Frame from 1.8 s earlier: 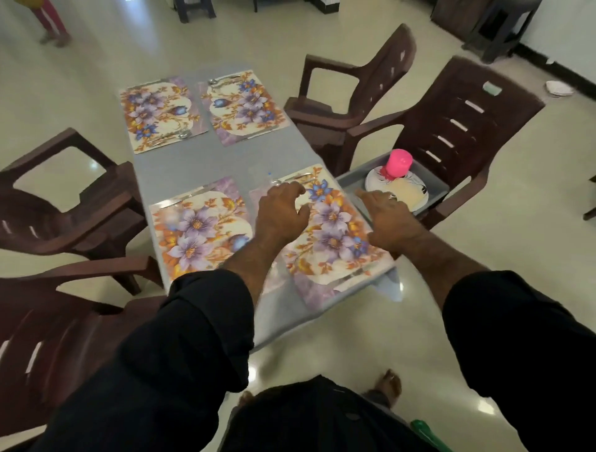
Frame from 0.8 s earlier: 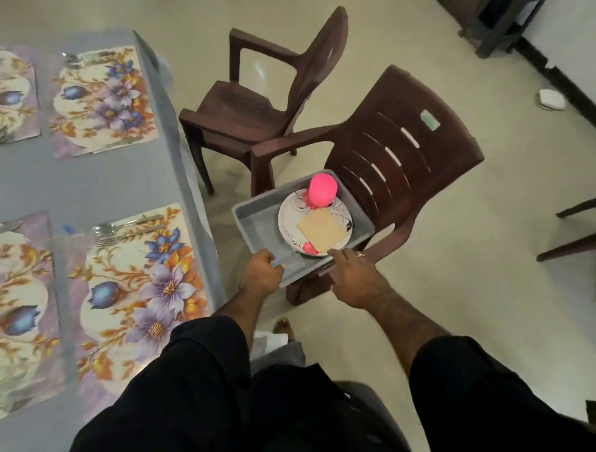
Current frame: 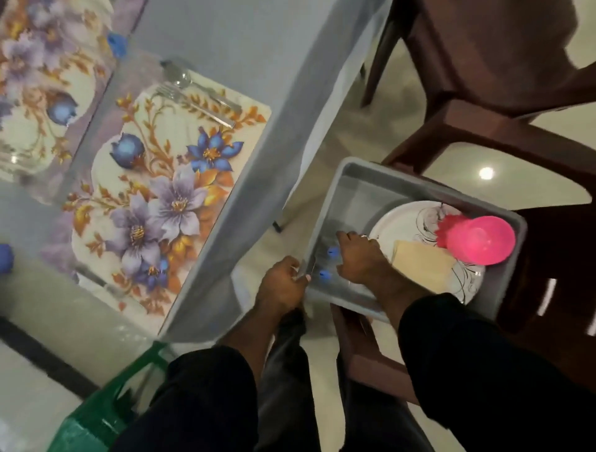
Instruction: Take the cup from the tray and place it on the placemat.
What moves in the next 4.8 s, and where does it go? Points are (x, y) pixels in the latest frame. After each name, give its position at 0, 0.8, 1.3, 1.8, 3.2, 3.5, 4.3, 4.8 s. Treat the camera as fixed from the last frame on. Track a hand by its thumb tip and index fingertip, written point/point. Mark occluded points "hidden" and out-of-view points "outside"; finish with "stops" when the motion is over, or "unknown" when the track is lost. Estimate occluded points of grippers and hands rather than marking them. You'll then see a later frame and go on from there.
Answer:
clear glass with blue sticker: (343, 254) (392, 247) (409, 261) (399, 248) outside outside outside outside
clear glass with blue sticker: (335, 280) (345, 276) (349, 276) (334, 263) outside outside outside outside
left hand: (308, 276)/(299, 270) (341, 280)/(342, 262) (347, 292)/(343, 264) (330, 294)/(317, 255) outside outside outside outside
right hand: (341, 270)/(341, 239) (386, 247)/(398, 242) (402, 255)/(403, 253) (396, 263)/(392, 245) outside outside outside outside

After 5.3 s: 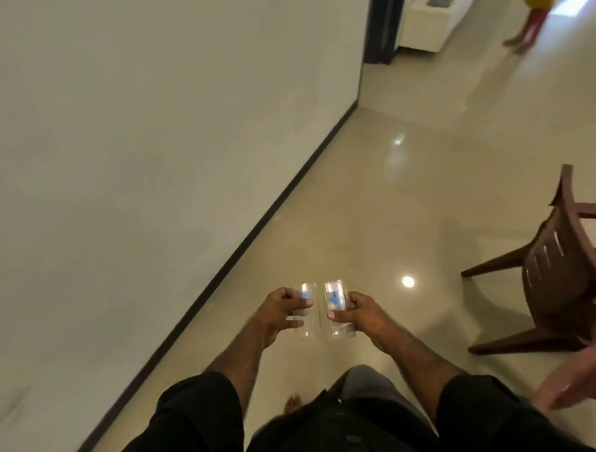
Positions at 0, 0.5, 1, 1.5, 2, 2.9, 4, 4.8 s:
clear glass with blue sticker: (339, 308) (393, 198) (464, 141) (530, 121) outside outside outside outside
clear glass with blue sticker: (306, 310) (369, 184) (440, 126) (519, 96) outside outside outside outside
left hand: (312, 306)/(304, 301) (378, 176)/(367, 182) (448, 117)/(440, 124) (531, 88)/(520, 97) outside outside outside outside
right hand: (327, 318)/(332, 307) (389, 190)/(392, 191) (461, 126)/(461, 134) (532, 101)/(533, 111) outside outside outside outside

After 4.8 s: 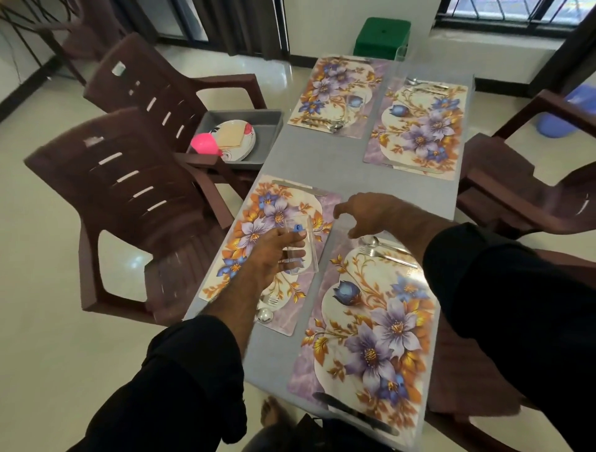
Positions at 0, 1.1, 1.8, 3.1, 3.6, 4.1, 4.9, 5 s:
clear glass with blue sticker: (301, 247) (284, 263) (260, 255) (271, 309) (264, 322) (264, 322) hidden hidden
left hand: (302, 234)/(299, 237) (278, 236)/(282, 252) (236, 209)/(253, 241) (247, 246)/(256, 248) (215, 264)/(218, 253) (93, 342)/(102, 320) outside outside
right hand: (346, 237)/(335, 214) (332, 229)/(332, 202) (261, 271)/(265, 239) (266, 328)/(273, 290) (231, 319)/(248, 264) (117, 376)/(127, 321) outside outside

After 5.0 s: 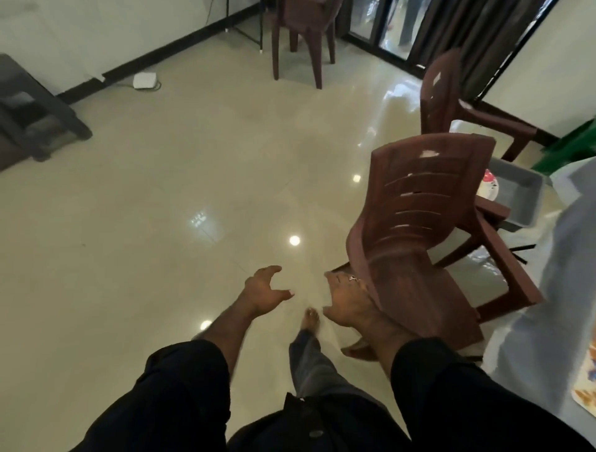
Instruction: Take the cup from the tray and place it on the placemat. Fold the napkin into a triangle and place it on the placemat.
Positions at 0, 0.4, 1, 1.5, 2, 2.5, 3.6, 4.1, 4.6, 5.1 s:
stack of beige napkins: (465, 175) (465, 175) (465, 175) (465, 175) (465, 175) (465, 175) (465, 175) (465, 175) (463, 176) (508, 159)
left hand: (293, 292)/(279, 269) (275, 193)/(262, 183) (311, 88)/(308, 84) (379, 47)/(377, 45) (445, 30)/(447, 32) (523, 50)/(530, 56) (539, 119)/(541, 140) (502, 157)/(498, 171) (472, 173)/(478, 172) (526, 154)/(521, 162)
right hand: (321, 309)/(327, 271) (307, 201)/(312, 179) (329, 104)/(343, 95) (393, 57)/(406, 52) (455, 39)/(470, 41) (519, 62)/(534, 72) (507, 110)/(492, 124) (477, 152)/(458, 158) (457, 171)/(451, 172) (500, 154)/(496, 159)

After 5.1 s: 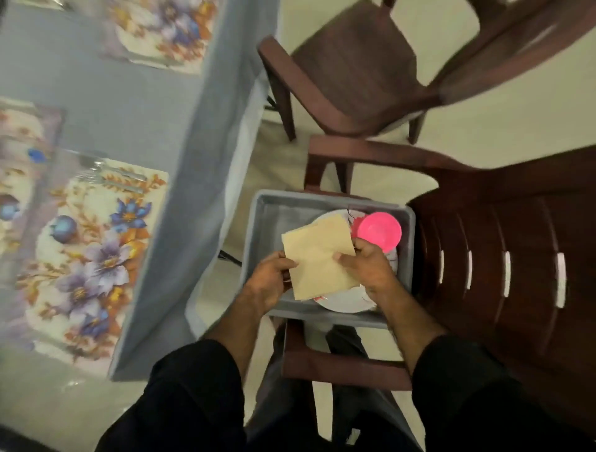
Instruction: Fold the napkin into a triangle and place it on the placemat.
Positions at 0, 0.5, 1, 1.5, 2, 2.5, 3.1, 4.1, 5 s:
stack of beige napkins: (320, 257) (41, 236) outside outside outside outside outside outside outside
left hand: (299, 268)/(298, 260) outside/(71, 248) outside outside outside outside outside outside outside
right hand: (337, 261)/(338, 252) (45, 220)/(42, 204) outside outside outside outside outside outside outside

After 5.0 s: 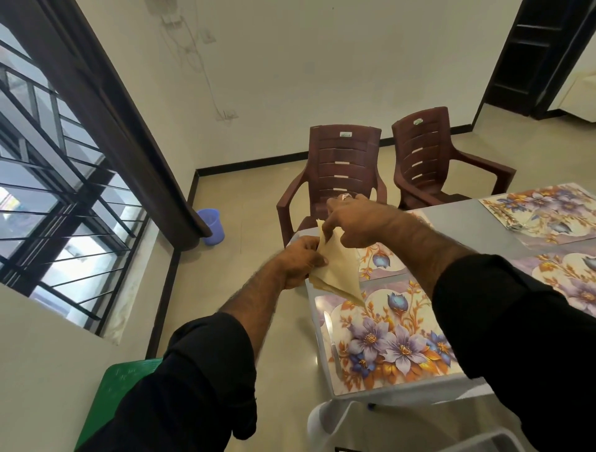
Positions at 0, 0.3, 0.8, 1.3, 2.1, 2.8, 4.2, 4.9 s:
stack of beige napkins: (335, 266) (332, 260) (325, 249) (326, 245) (326, 244) (330, 243) (387, 237) (474, 236)
single beige napkin: hidden hidden hidden hidden hidden hidden (417, 230) (513, 274)
left hand: (323, 265)/(331, 253) (317, 262)/(328, 251) (313, 258)/(318, 239) (316, 259)/(316, 236) (312, 225)/(312, 230) (319, 222)/(318, 228) (385, 226)/(392, 224) (469, 227)/(470, 225)
right hand: (341, 240)/(324, 238) (331, 222)/(325, 210) (325, 237)/(328, 240) (327, 238)/(330, 240) (358, 265)/(360, 258) (362, 258)/(366, 260) (426, 236)/(431, 238) (533, 280)/(531, 280)

